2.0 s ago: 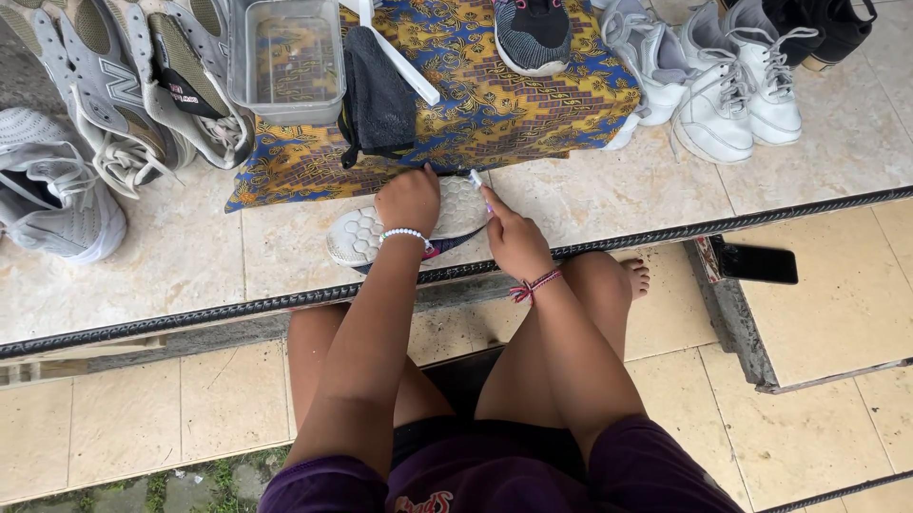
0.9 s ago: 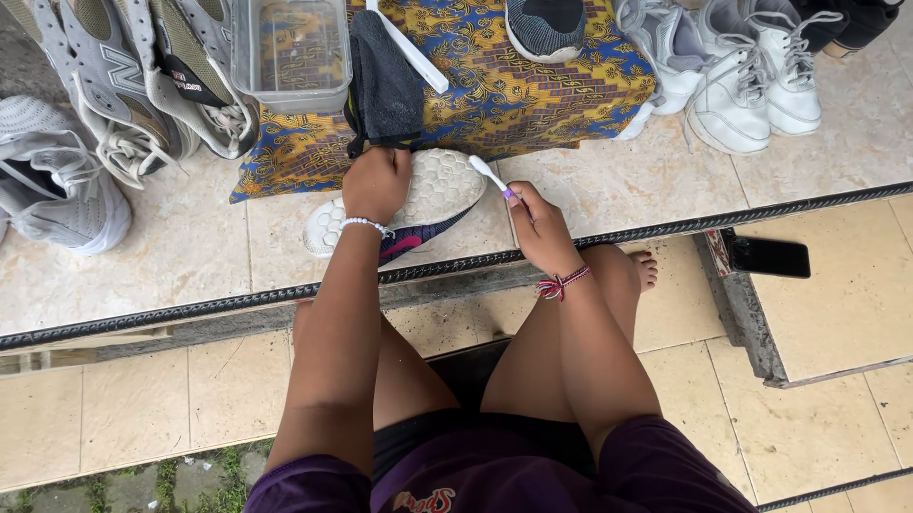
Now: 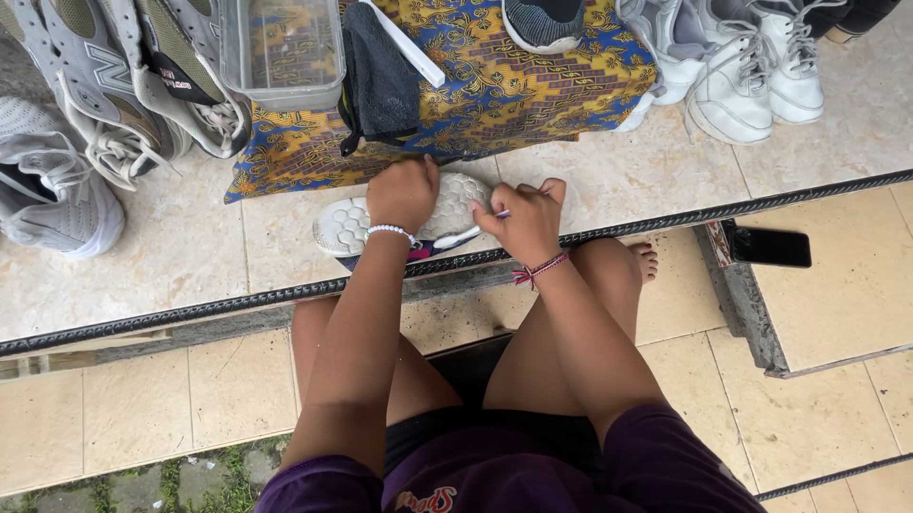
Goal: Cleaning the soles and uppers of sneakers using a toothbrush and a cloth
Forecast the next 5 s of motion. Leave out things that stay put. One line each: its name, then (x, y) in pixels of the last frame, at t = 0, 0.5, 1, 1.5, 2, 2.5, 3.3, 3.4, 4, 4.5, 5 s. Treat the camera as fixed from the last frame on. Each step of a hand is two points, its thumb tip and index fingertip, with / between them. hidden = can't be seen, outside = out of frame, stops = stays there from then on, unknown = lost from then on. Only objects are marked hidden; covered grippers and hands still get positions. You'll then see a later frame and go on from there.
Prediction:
white and purple toothbrush: (496, 218) (503, 203) (500, 212) (484, 216) (506, 196) (496, 208) (520, 202) (525, 201) (514, 203) (503, 213) (495, 219)
navy and pink sneaker with white sole: (414, 221) (415, 214) (415, 215) (416, 216) (417, 217) (416, 216) (392, 213) (392, 212) (398, 220) stops
left hand: (424, 160)/(421, 193) (424, 154)/(419, 187) (423, 153)/(419, 185) (425, 155)/(420, 187) (425, 156)/(420, 188) (422, 157)/(419, 188) (371, 145)/(372, 188) (369, 146)/(372, 191) (394, 155)/(390, 196) stops
right hand: (471, 203)/(503, 215) (483, 188)/(514, 196) (476, 206)/(510, 210) (461, 207)/(501, 215) (487, 185)/(525, 198) (474, 200)/(511, 209) (494, 186)/(521, 206) (512, 177)/(529, 202) (501, 180)/(520, 204) (476, 199)/(510, 214) (461, 209)/(501, 217)

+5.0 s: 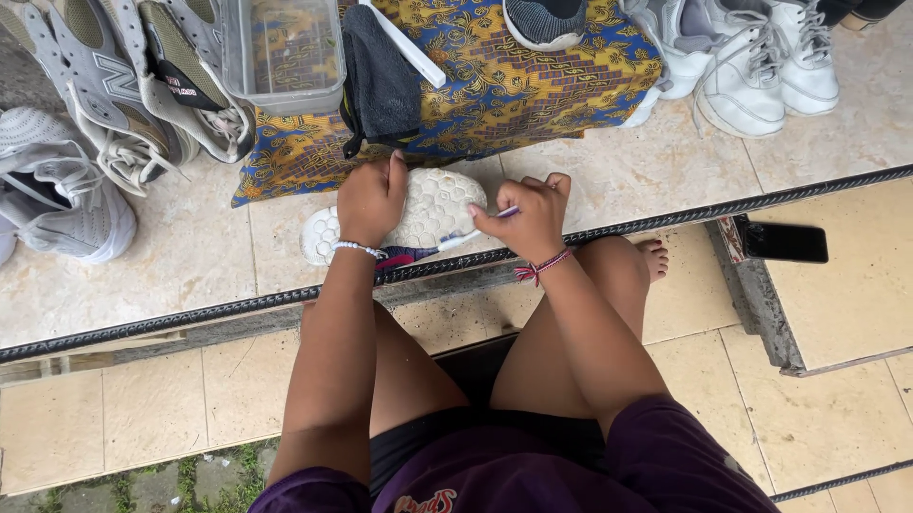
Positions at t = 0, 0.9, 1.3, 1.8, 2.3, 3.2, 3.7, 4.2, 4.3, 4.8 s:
white and purple toothbrush: (499, 217) (503, 213) (520, 200) (500, 207) (498, 204) (511, 185) (488, 221) (475, 230) (508, 200) (461, 239)
navy and pink sneaker with white sole: (404, 218) (402, 217) (403, 224) (412, 229) (412, 230) (426, 219) (420, 220) (416, 211) stops
left hand: (400, 155)/(393, 197) (390, 151)/(381, 198) (401, 157)/(387, 205) (424, 169)/(409, 208) (427, 165)/(416, 207) (431, 153)/(426, 180) (426, 162)/(405, 194) (414, 153)/(398, 184) stops
right hand: (465, 207)/(506, 215) (474, 200)/(507, 216) (508, 176)/(528, 201) (470, 198)/(509, 209) (466, 193)/(509, 202) (503, 184)/(527, 201) (494, 237)/(493, 242) (480, 244)/(477, 233) (515, 218)/(515, 177) (474, 252)/(451, 217)

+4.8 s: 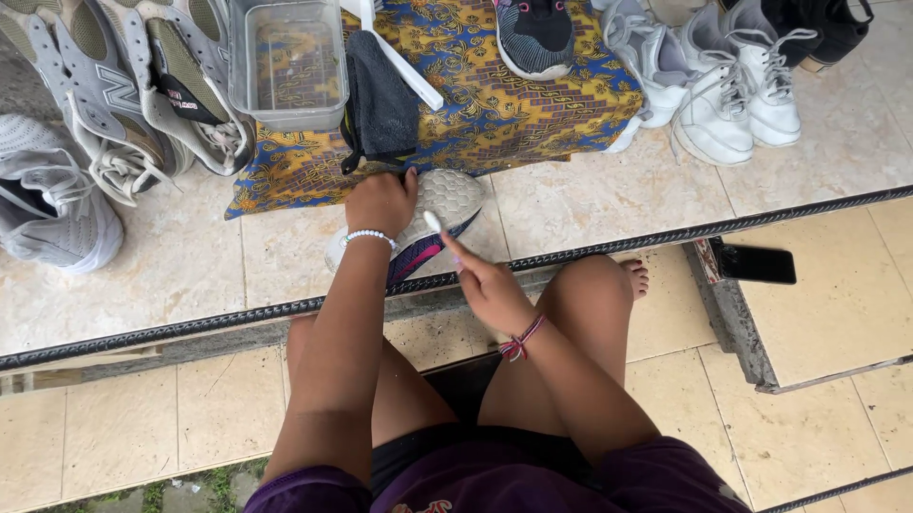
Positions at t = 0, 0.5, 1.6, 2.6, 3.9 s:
white and purple toothbrush: (455, 256) (470, 232) (463, 235) (453, 252) (492, 213)
right hand: (468, 270)/(446, 235) (476, 245)/(460, 207) (470, 252)/(460, 213) (463, 268)/(447, 228) (496, 229)/(490, 183)

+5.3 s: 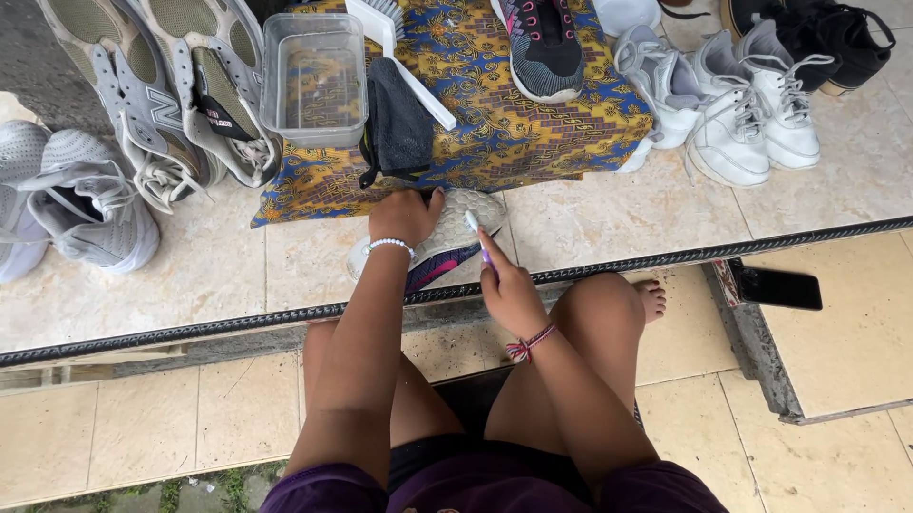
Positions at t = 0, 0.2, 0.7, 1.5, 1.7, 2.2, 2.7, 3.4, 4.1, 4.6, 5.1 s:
white and purple toothbrush: (485, 254) (499, 234) (476, 261) (484, 241) (469, 248) (487, 260) (503, 238) (506, 235) (475, 263) (499, 239) (514, 234)
right hand: (490, 269)/(482, 231) (504, 250)/(496, 212) (485, 277)/(470, 238) (493, 253)/(480, 215) (476, 265)/(461, 223) (492, 275)/(478, 237) (506, 252)/(498, 218) (503, 252)/(496, 221) (481, 281)/(468, 244) (503, 249)/(493, 219) (515, 246)/(509, 217)

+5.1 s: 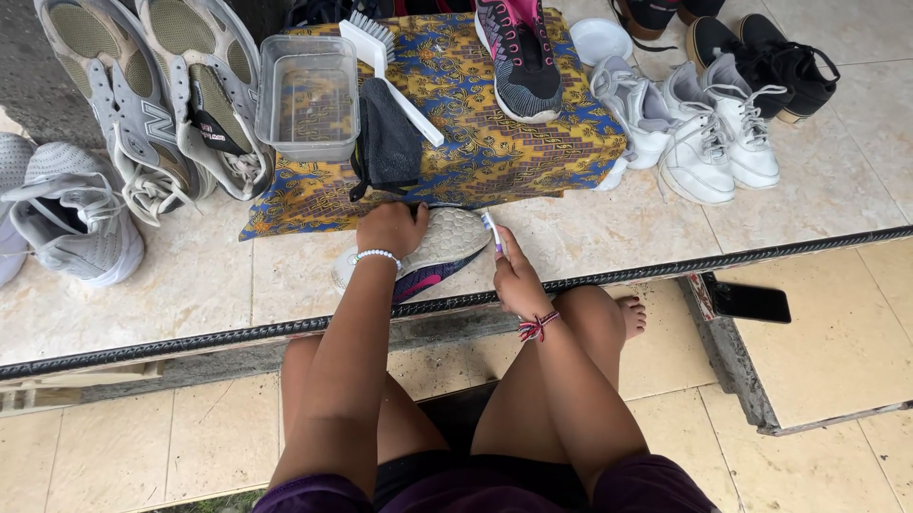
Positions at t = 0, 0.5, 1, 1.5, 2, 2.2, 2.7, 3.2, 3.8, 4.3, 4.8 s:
white and purple toothbrush: (499, 247) (475, 259) (463, 274) (489, 245) (478, 235) (491, 236) (484, 243) (491, 254) (498, 250) (482, 260) (509, 244)
right hand: (501, 258)/(495, 231) (482, 270)/(472, 243) (470, 287)/(459, 256) (495, 261)/(483, 231) (483, 248)/(464, 229) (497, 244)/(481, 226) (490, 251)/(474, 229) (499, 262)/(483, 242) (506, 261)/(493, 240) (490, 269)/(474, 248) (517, 253)/(505, 233)

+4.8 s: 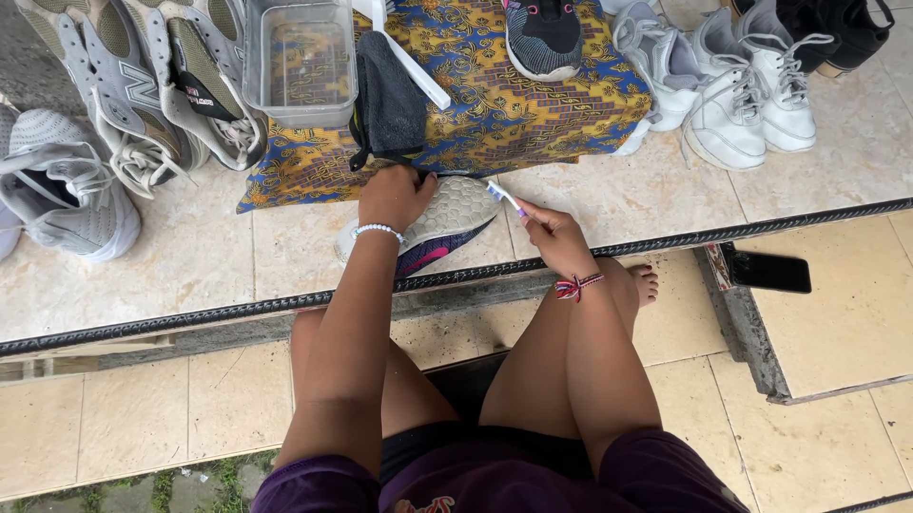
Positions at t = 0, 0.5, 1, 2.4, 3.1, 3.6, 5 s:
white and purple toothbrush: (521, 212) (468, 240) (515, 210) (492, 214) (504, 221) (509, 207) (346, 76)
left hand: (433, 181)/(417, 195) (440, 177)/(419, 197) (436, 177)/(415, 192) (437, 181)/(411, 196) (438, 179)/(412, 195) (438, 180)/(412, 196) (432, 227)/(403, 188)
right hand: (529, 222)/(516, 200) (478, 247)/(459, 226) (521, 221)/(506, 197) (497, 225)/(479, 198) (516, 239)/(493, 197) (516, 217)/(500, 196) (364, 83)/(361, 89)

